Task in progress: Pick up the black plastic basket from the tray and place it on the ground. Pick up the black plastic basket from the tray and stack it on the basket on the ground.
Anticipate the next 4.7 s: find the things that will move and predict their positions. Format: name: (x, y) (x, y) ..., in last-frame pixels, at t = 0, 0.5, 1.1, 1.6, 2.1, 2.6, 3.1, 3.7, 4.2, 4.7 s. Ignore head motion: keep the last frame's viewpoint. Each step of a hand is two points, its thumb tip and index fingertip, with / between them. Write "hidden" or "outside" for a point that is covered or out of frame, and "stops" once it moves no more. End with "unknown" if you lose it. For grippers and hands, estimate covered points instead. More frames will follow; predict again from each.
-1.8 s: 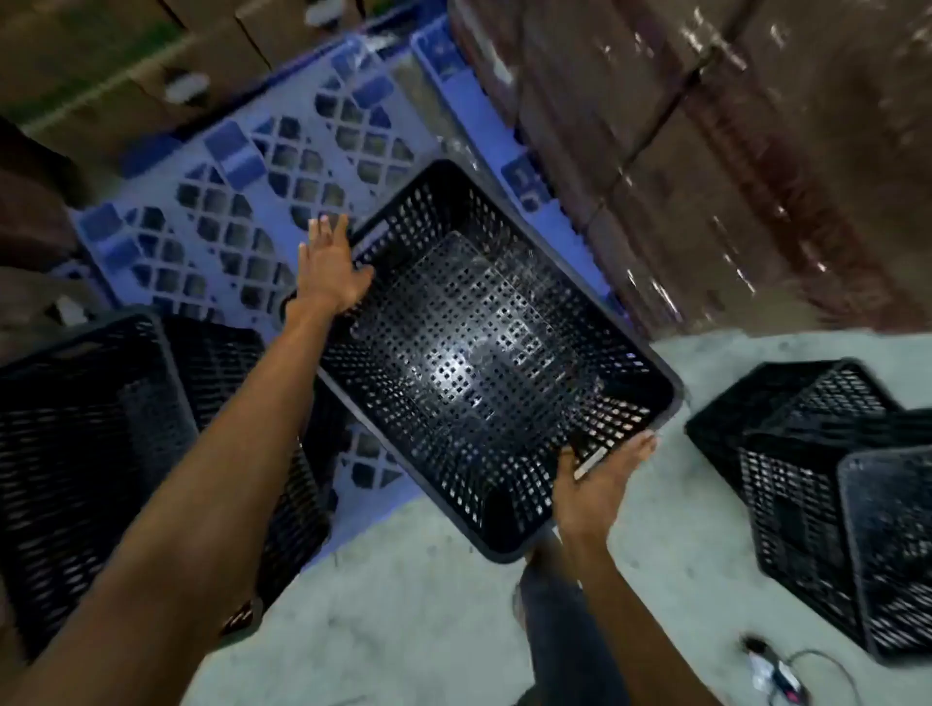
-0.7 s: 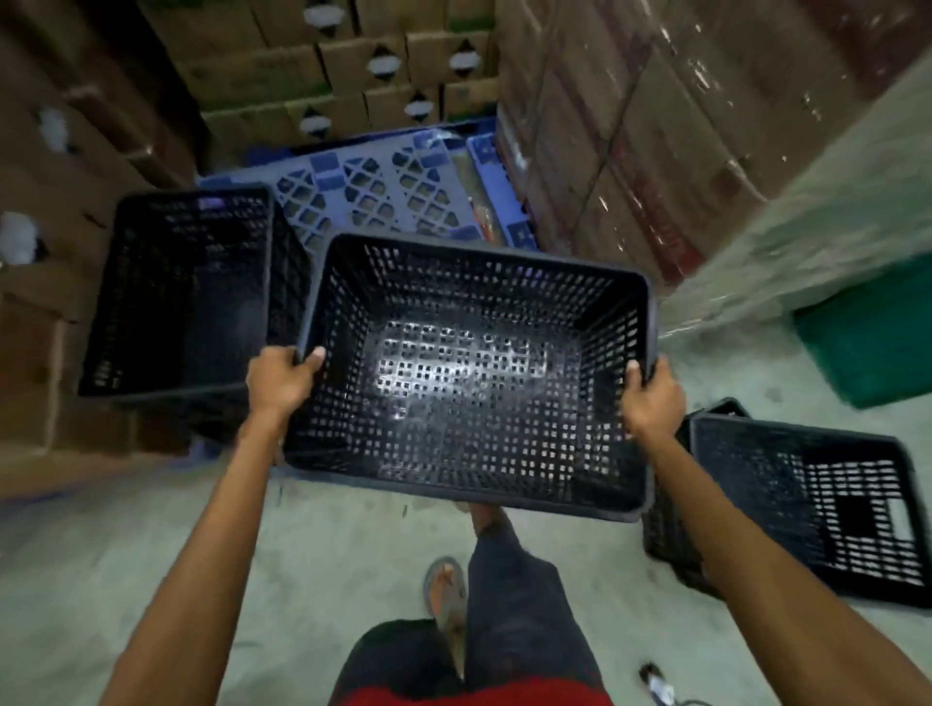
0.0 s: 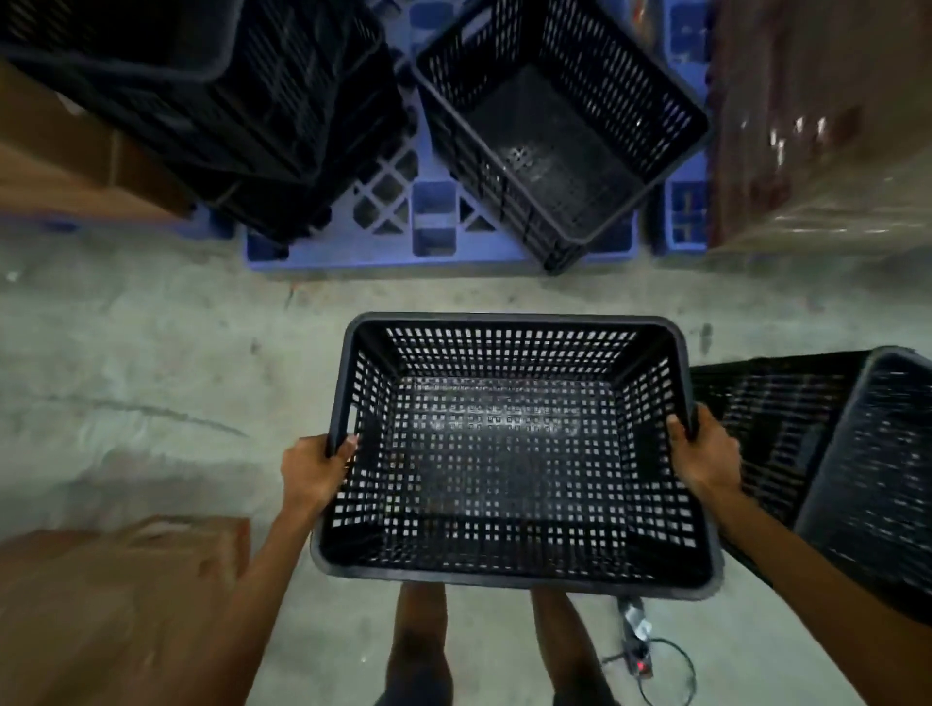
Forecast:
black plastic basket: (513, 451) (531, 375) (529, 370) (524, 381) (524, 381) (524, 381) (524, 381) (524, 381) (524, 381) hidden
black plastic basket: (558, 124) (558, 124) (558, 124) (558, 124) (558, 124) (558, 124) (559, 91) (570, 46) (609, 176) (568, 404)
left hand: (353, 436)/(342, 462) (430, 384)/(421, 397) (437, 400)/(425, 387) (437, 401)/(400, 319) (392, 158)/(333, 31) outside (480, 19)/outside outside (386, 134)/(374, 158) (389, 380)/(387, 399)
right hand: (676, 418)/(687, 416) (635, 355)/(646, 360) (602, 400)/(619, 361) (635, 336)/(674, 212) (694, 149)/outside (644, 82)/(715, 61) (625, 175)/(664, 189) (722, 110)/(727, 121) (889, 183)/(889, 180) (792, 384)/(791, 379)

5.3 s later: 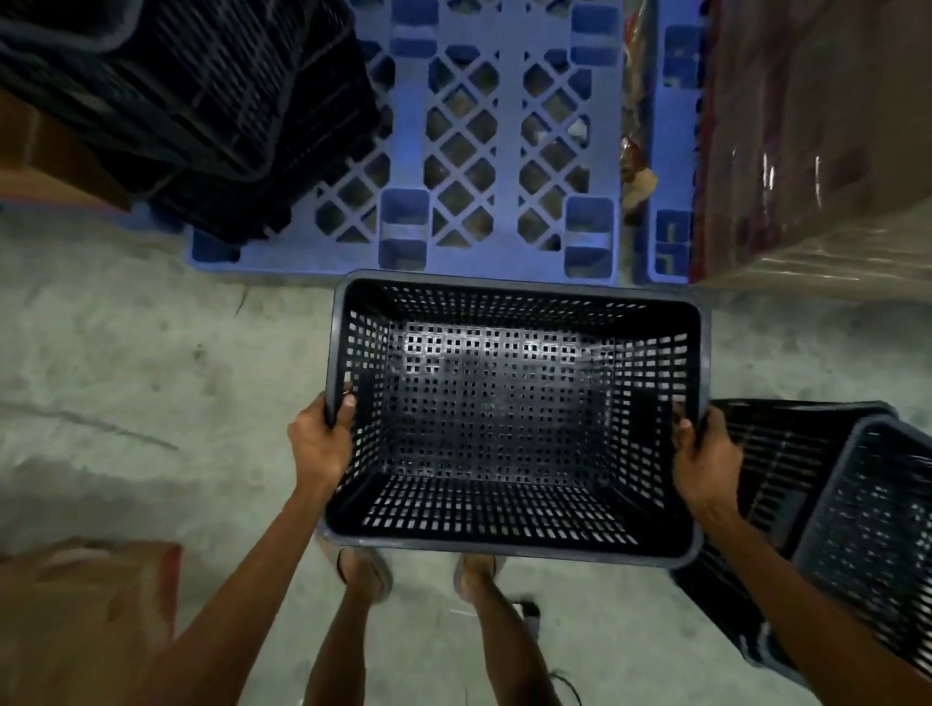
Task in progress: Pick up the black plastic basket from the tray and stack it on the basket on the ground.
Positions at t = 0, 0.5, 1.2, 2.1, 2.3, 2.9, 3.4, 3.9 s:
black plastic basket: (513, 415) (510, 418) (505, 407) (507, 413) (515, 418) (531, 390) stops
left hand: (347, 395)/(343, 395) (347, 397)/(339, 393) (347, 395)/(338, 392) (352, 411)/(339, 365) (347, 418)/(343, 366) (347, 501)/(330, 423) outside outside
right hand: (689, 419)/(695, 419) (689, 423)/(693, 422) (686, 424)/(686, 409) (667, 434)/(689, 390) (657, 436)/(682, 389) (579, 524)/(633, 431) outside outside

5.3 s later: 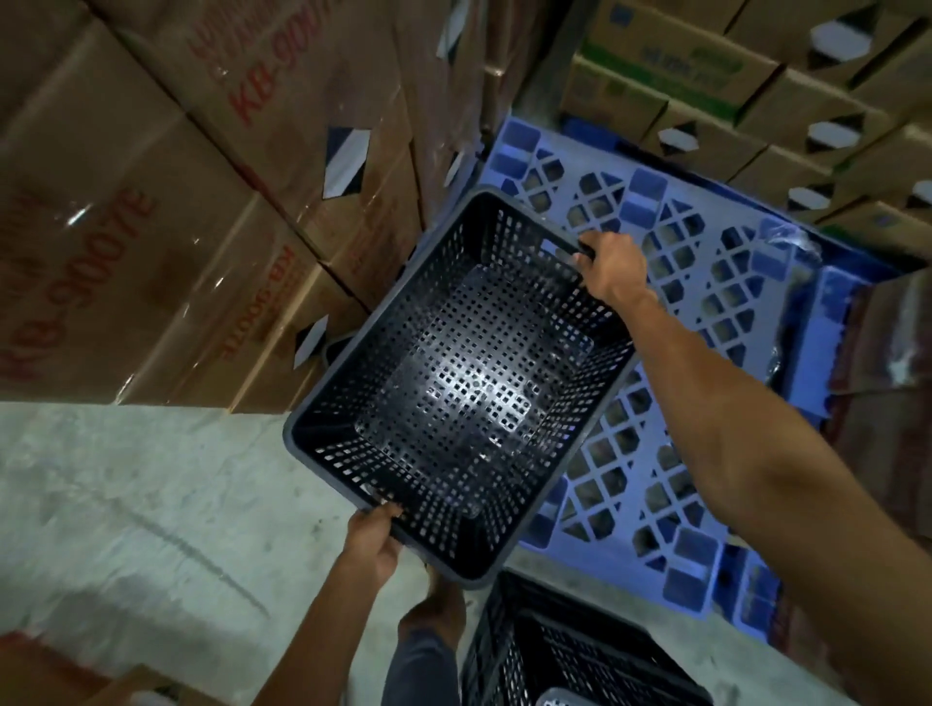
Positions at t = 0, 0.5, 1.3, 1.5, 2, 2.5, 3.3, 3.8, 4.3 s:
black plastic basket: (466, 386) (466, 513) outside outside outside outside outside outside outside
left hand: (406, 518)/(405, 498) (284, 591)/(294, 596) outside outside outside outside outside outside outside
right hand: (582, 252)/(588, 246) (717, 450)/(755, 432) outside outside outside outside outside outside outside

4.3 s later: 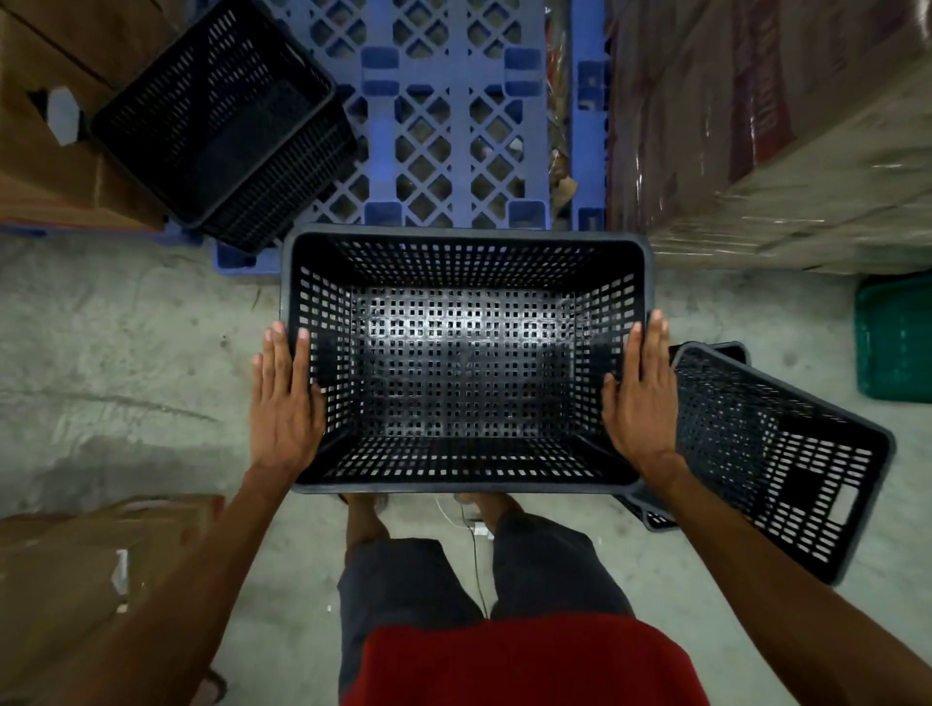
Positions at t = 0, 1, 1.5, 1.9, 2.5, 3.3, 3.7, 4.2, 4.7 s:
black plastic basket: (466, 361) (463, 499) stops
black plastic basket: (226, 124) (226, 124) (226, 124) (226, 124) (221, 125) (243, 134) outside outside (442, 211)
left hand: (309, 382)/(290, 335) (216, 434)/(208, 391) outside outside (131, 153)/(108, 159) (110, 178)/(107, 168) outside unknown
right hand: (616, 371)/(649, 327) (397, 406)/(416, 353) (64, 371)/(69, 301) (87, 181)/(92, 120) (246, 51)/(251, 11) (280, 14)/(297, 26) outside unknown

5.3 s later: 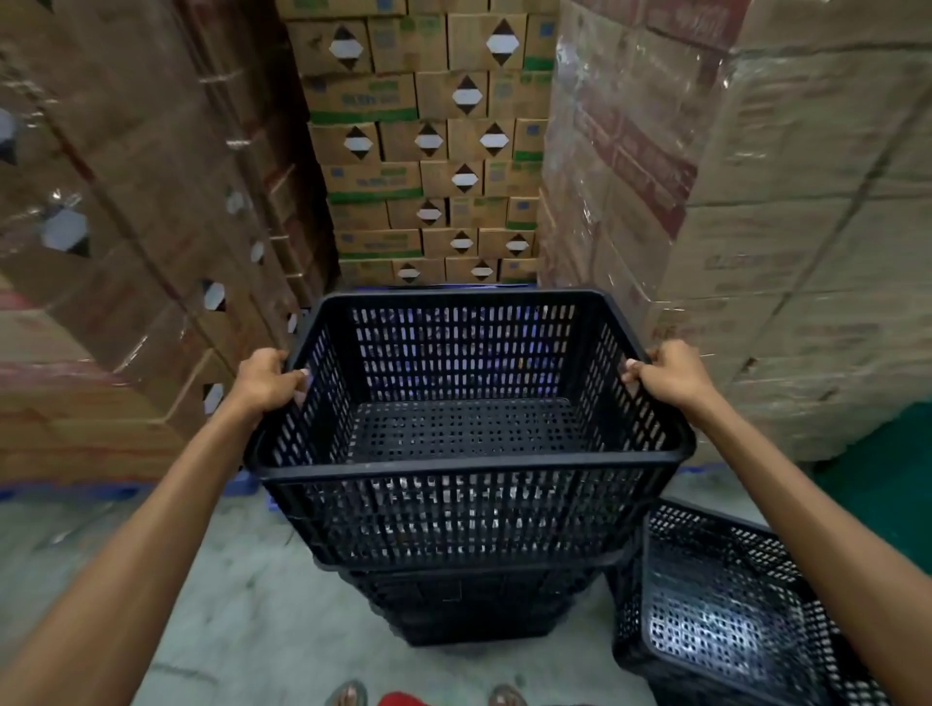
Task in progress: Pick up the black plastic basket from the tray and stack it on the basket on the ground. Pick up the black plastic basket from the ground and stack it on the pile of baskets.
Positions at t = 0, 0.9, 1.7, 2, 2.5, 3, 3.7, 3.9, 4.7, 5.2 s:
black plastic basket: (469, 422) (473, 432) (470, 429) (472, 428) (471, 430) (473, 438) (458, 439) (458, 439) (458, 439) hidden
black plastic basket: (743, 611) (743, 611) (743, 611) (743, 611) (743, 611) (743, 611) (743, 611) (743, 611) (743, 611) (823, 551)
left hand: (306, 370)/(300, 380) (325, 404)/(313, 402) (318, 419)/(308, 408) (318, 418)/(306, 408) (321, 418)/(302, 389) (340, 435)/(320, 382) (381, 421)/(379, 383) (551, 449)/(563, 414) (732, 622)/(728, 589) (673, 579)/(640, 548)
right hand: (625, 366)/(633, 387) (625, 392)/(634, 381) (632, 387)/(617, 368) (629, 392)/(621, 367) (627, 394)/(622, 368) (606, 422)/(628, 363) (646, 419)/(657, 393) (728, 505)/(743, 482) (910, 694)/(928, 675) (888, 636)/(927, 626)

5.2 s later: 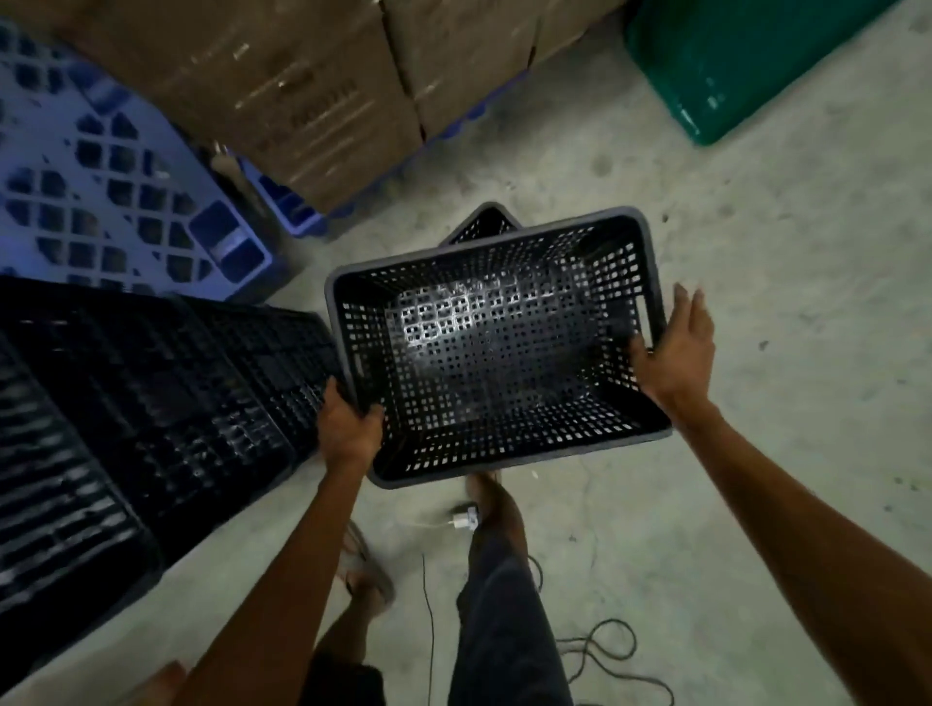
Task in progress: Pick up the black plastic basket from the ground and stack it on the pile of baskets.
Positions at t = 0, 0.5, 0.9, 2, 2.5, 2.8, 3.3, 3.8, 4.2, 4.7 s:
black plastic basket: (498, 346) (508, 348) (590, 312) hidden hidden hidden hidden hidden hidden hidden
left hand: (377, 406)/(332, 380) (365, 368)/(360, 375) (351, 301)/(346, 309) unknown
right hand: (635, 336)/(683, 294) (659, 328)/(657, 329) (899, 314)/(876, 316) unknown

